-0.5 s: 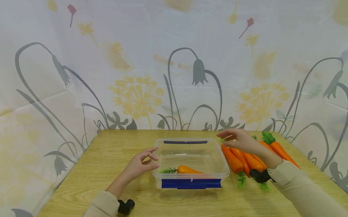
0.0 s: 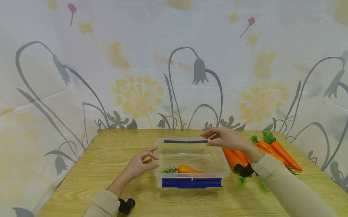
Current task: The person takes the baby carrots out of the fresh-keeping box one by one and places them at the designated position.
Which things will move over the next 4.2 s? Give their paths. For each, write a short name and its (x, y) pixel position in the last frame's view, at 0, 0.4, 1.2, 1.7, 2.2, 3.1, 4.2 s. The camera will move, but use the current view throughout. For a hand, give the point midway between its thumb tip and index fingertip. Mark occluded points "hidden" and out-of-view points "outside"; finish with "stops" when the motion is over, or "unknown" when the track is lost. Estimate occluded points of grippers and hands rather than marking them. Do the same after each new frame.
orange toy carrot with green leaves: (188, 170) (188, 170) (188, 171) (189, 162) (193, 152) (217, 132) (265, 143)
right hand: (205, 140) (195, 143) (185, 171) (185, 160) (190, 150) (216, 129) (264, 138)

